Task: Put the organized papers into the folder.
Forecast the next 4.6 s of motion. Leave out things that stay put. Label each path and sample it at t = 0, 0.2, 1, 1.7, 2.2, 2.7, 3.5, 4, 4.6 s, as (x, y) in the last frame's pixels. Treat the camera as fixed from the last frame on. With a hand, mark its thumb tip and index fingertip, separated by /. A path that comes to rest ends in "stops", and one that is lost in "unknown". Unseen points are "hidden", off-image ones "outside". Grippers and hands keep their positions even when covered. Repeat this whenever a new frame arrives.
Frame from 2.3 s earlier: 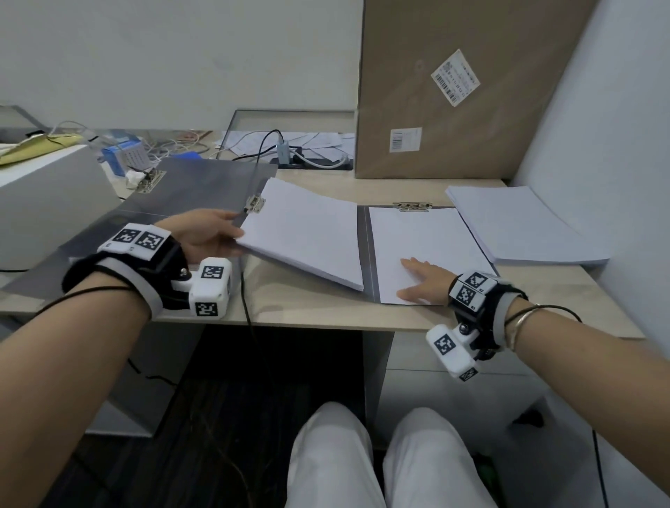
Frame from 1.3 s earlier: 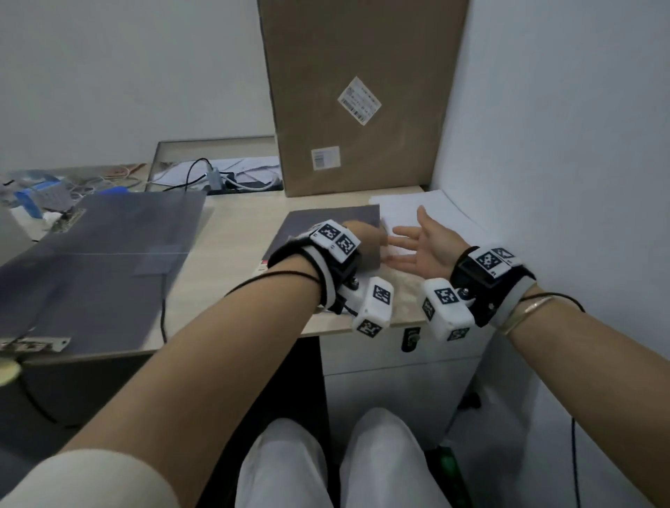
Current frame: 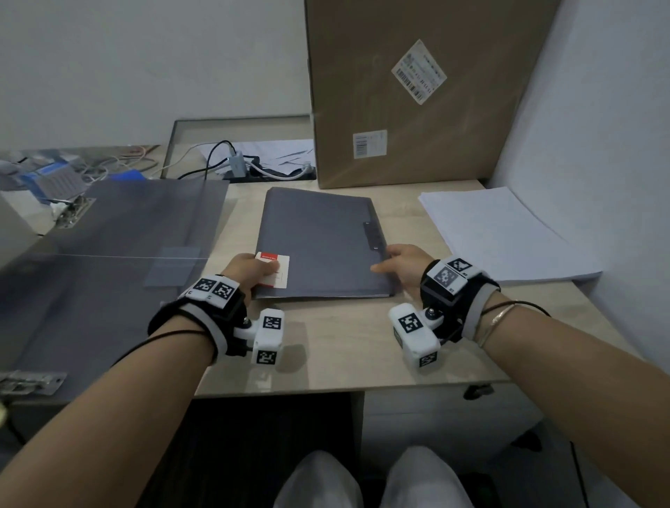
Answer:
gray folder with red label, filled with papers: (320, 243) (324, 238) (312, 233) (316, 237) (334, 243) stops
translucent gray folder with metal clips: (115, 267) (115, 267) (115, 267) (98, 253) (123, 240) (159, 244) (367, 194) (430, 228) (416, 238)
left hand: (277, 271)/(277, 269) (288, 259)/(276, 263) (203, 286)/(181, 267) (168, 276)/(167, 275) (152, 269)/(178, 232) (154, 282)/(195, 244) (266, 268)/(249, 235) (279, 269)/(287, 268) (281, 263)/(266, 271)
right hand: (365, 276)/(375, 260) (355, 270)/(371, 258) (277, 277)/(277, 273) (329, 279)/(341, 264) (235, 214)/(249, 234) (217, 212)/(213, 224) (400, 239)/(407, 221) (453, 285)/(460, 271) (428, 282)/(439, 276)

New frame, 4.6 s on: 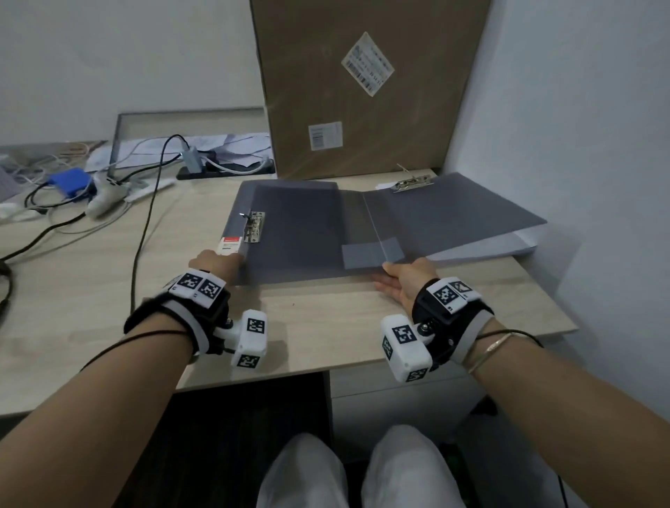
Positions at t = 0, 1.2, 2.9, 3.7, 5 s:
translucent gray folder with metal clips: (372, 225) (327, 229) (258, 250) stops
stack of white paper: (492, 247) (492, 247) (492, 247) (443, 212) (444, 194)
left hand: (240, 257)/(225, 266) (206, 251)/(181, 240) (355, 271)/(347, 249) (334, 272)/(329, 253) (337, 276)/(333, 254)
right hand: (384, 266)/(395, 260) (415, 258)/(413, 266) (500, 241)/(503, 241) (504, 234)/(505, 237) (501, 221)/(506, 216)

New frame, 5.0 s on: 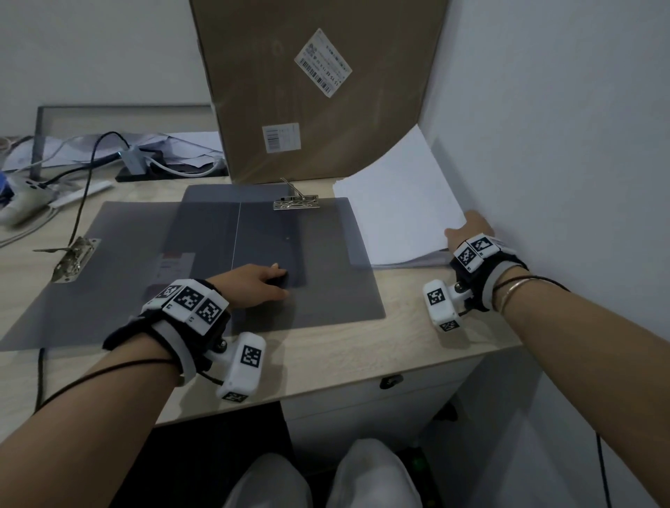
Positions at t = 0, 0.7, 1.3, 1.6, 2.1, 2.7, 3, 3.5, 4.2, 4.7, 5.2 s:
stack of white paper: (400, 204) (351, 200) (301, 266) (294, 294) (289, 291) (284, 274) (276, 266) (270, 267) (272, 267) (272, 262) (282, 262)
left hand: (288, 292)/(286, 267) (280, 208)/(309, 230) (249, 280)/(259, 267) (247, 305)/(261, 302) (244, 306)/(256, 303) (230, 293)/(246, 286) (226, 287)/(243, 282) (228, 290)/(245, 286) (229, 287)/(244, 285) (228, 286)/(243, 280) (236, 282)/(250, 276)
right hand: (456, 231)/(462, 226) (418, 239)/(420, 232) (371, 280)/(363, 285) (361, 307)/(361, 307) (356, 299)/(369, 304) (355, 211)/(356, 214) (300, 195)/(295, 195) (303, 190)/(295, 182) (326, 201)/(331, 204) (320, 204)/(319, 191) (316, 200)/(318, 186)

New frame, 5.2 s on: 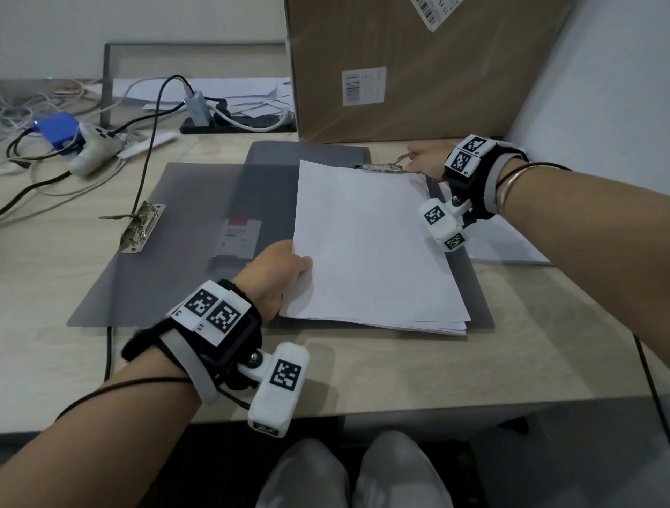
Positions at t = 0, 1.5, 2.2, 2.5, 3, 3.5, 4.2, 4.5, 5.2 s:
stack of white paper: (372, 249) (379, 254) (380, 257) (378, 258) (379, 257) (383, 240) (383, 244) (383, 240) (390, 247)
left hand: (307, 261)/(322, 255) (306, 272)/(320, 262) (325, 268)/(331, 256) (324, 263)/(324, 246) (306, 256)/(328, 240) (308, 243)/(333, 219) (319, 247)/(326, 236) (319, 239)/(325, 234) (362, 316)/(327, 236)
right hand: (401, 168)/(402, 150) (441, 241)/(437, 231) (435, 240)/(443, 222) (428, 241)/(443, 226) (438, 240)/(446, 237) (439, 226)/(436, 214) (425, 245)/(438, 232) (435, 235)/(440, 217) (469, 257)/(471, 234)

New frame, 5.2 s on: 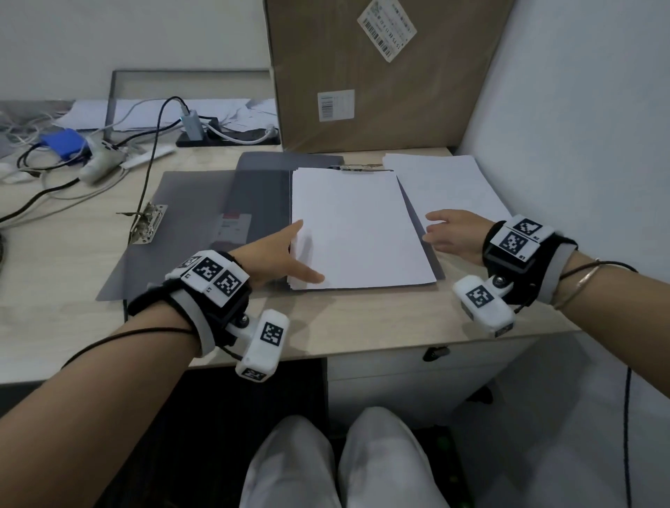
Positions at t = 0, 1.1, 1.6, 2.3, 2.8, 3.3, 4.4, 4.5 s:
left hand: (335, 279)/(307, 224) (325, 262)/(302, 223) (320, 203)/(313, 187) (323, 207)/(329, 202) (320, 215)/(326, 202) stops
right hand: (423, 239)/(426, 222) (395, 250)/(407, 222) (390, 174)/(392, 159) (354, 159)/(354, 149) (343, 165)/(337, 166) (347, 174)/(339, 157) (353, 183)/(330, 169) (350, 184)/(328, 169)

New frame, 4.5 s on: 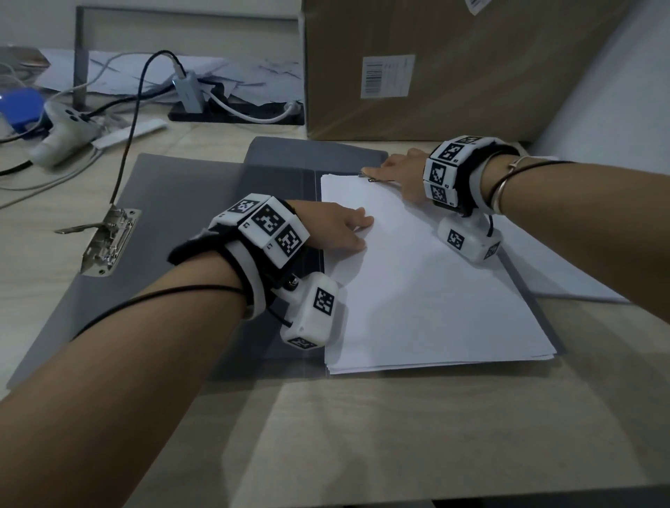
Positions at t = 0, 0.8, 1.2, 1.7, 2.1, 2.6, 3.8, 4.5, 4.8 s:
translucent gray folder with metal clips: (310, 260) (310, 260) (310, 260) (310, 260) (310, 260) (310, 260) (310, 260) (200, 288) (190, 322)
stack of white paper: (422, 269) (467, 271) (467, 271) (467, 271) (467, 271) (467, 271) (467, 271) (467, 271) (516, 271)
stack of white paper: (544, 262) (544, 262) (544, 262) (544, 262) (583, 228) outside (274, 256) (349, 274) (371, 306)
left hand: (364, 241)/(368, 215) (362, 210)/(374, 198) (451, 241)/(461, 222) (467, 273)/(460, 253) (457, 281)/(451, 272) (480, 251)/(470, 247) (162, 305)/(168, 278) (116, 308)/(114, 294) (121, 344)/(114, 315)
right hand: (399, 190)/(368, 166) (429, 182)/(396, 144) (584, 231)/(561, 191) (612, 269)/(619, 259) (614, 257)/(615, 245) outside (371, 277)/(358, 266) (432, 299)/(424, 271) (460, 317)/(445, 282)

